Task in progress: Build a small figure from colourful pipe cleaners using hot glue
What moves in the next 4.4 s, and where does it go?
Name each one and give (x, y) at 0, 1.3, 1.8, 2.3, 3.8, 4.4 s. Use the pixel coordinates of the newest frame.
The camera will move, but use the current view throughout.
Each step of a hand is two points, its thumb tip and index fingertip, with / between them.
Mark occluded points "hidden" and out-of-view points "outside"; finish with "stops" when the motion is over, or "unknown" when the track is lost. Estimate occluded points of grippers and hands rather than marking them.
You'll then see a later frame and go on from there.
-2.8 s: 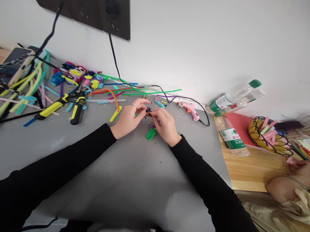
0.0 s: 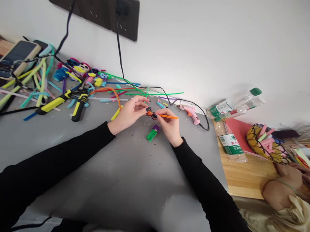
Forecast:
left hand: (150, 109)/(148, 103) (155, 117)/(155, 110) (152, 115)/(155, 111) (151, 115)/(155, 111) (158, 120)/(151, 131) (154, 115)/(149, 124)

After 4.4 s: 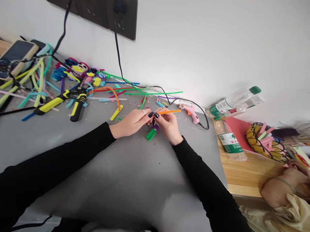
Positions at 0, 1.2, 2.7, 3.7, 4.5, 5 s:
short orange pipe cleaner: (163, 113) (163, 115) (161, 113) (160, 112) (155, 106) (155, 111)
right hand: (156, 115)/(156, 117) (155, 114)/(156, 116) (155, 113)/(156, 113) (157, 111)/(158, 112) (158, 113)/(158, 109) (157, 114)/(152, 111)

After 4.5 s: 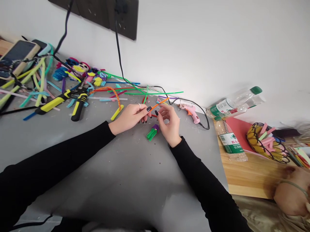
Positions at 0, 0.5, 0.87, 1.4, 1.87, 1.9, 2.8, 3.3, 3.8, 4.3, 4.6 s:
short orange pipe cleaner: (155, 106) (155, 111) (156, 112) (157, 115) (156, 113) (156, 113) (155, 113) (155, 114) (151, 113) (148, 116) (152, 112)
left hand: (152, 109)/(148, 118) (152, 110)/(147, 120) (151, 112)/(146, 122) (153, 113)/(146, 123) (152, 114)/(148, 122) (152, 114)/(148, 122) (153, 116)/(148, 124) (153, 112)/(153, 114) (151, 110)/(150, 113) (152, 111)/(149, 113) (151, 108)/(149, 110)
right hand: (158, 113)/(158, 109) (157, 114)/(153, 111) (157, 114)/(153, 113) (155, 115)/(153, 115) (158, 115)/(152, 111) (158, 115)/(152, 111) (156, 115)/(152, 114) (157, 114)/(153, 112) (158, 113)/(154, 112) (156, 115)/(152, 115) (155, 114)/(152, 111)

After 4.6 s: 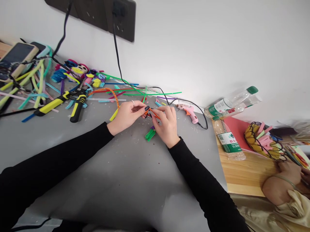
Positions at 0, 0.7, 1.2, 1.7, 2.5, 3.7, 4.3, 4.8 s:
left hand: (150, 108)/(147, 110) (151, 109)/(148, 111) (151, 108)/(148, 109) (152, 111)/(150, 111) (154, 112)/(150, 111) (152, 109)/(148, 110) (151, 111)/(149, 112) (146, 114)/(145, 116)
right hand: (154, 114)/(151, 112) (153, 116)/(149, 116) (153, 115)/(149, 115) (154, 115)/(149, 114) (153, 115)/(149, 115) (155, 114)/(151, 114) (151, 117)/(148, 117) (152, 117)/(149, 119)

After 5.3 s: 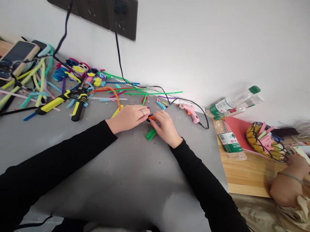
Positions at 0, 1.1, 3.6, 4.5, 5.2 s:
short orange pipe cleaner: (153, 118) (151, 120) hidden (149, 104) (150, 106)
yellow and black pliers: (71, 97) (71, 97) (144, 98) (171, 113) (181, 110)
left hand: (148, 114)/(145, 118) (145, 116)/(145, 122) (146, 111)/(143, 117) (144, 104)/(140, 113) (146, 104)/(145, 108)
right hand: (150, 118)/(150, 122) (153, 120)/(151, 128) (149, 108)/(142, 113) (184, 113)/(168, 120) (190, 109)/(173, 117)

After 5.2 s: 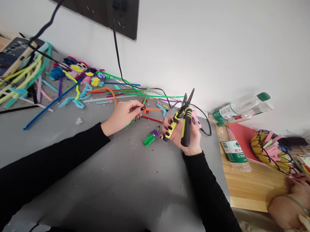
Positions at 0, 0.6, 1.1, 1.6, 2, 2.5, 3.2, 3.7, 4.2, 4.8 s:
short orange pipe cleaner: (150, 110) (148, 107) (147, 100) (148, 99) (152, 105) (153, 105) (154, 102) (138, 109) (140, 105) (146, 99)
yellow and black pliers: (183, 117) (183, 120) (178, 122) (165, 127) (165, 128) (165, 128) (166, 126) (153, 129) stops
left hand: (145, 108)/(144, 111) (146, 106)/(143, 102) (141, 101)/(139, 99) (143, 101)/(134, 98) (146, 104)/(136, 100) (147, 106)/(137, 101) (151, 115)/(147, 99) (161, 145)/(169, 117) (164, 148)/(171, 117) (166, 141)/(168, 122)
right hand: (193, 117)/(174, 123) (185, 125)/(175, 123) (174, 129)/(169, 120) (164, 137)/(164, 129) (163, 137)/(163, 131) (162, 136)/(161, 130) (163, 133)/(161, 123) (151, 142)/(154, 125) (152, 143)/(157, 110) (152, 141)/(151, 113)

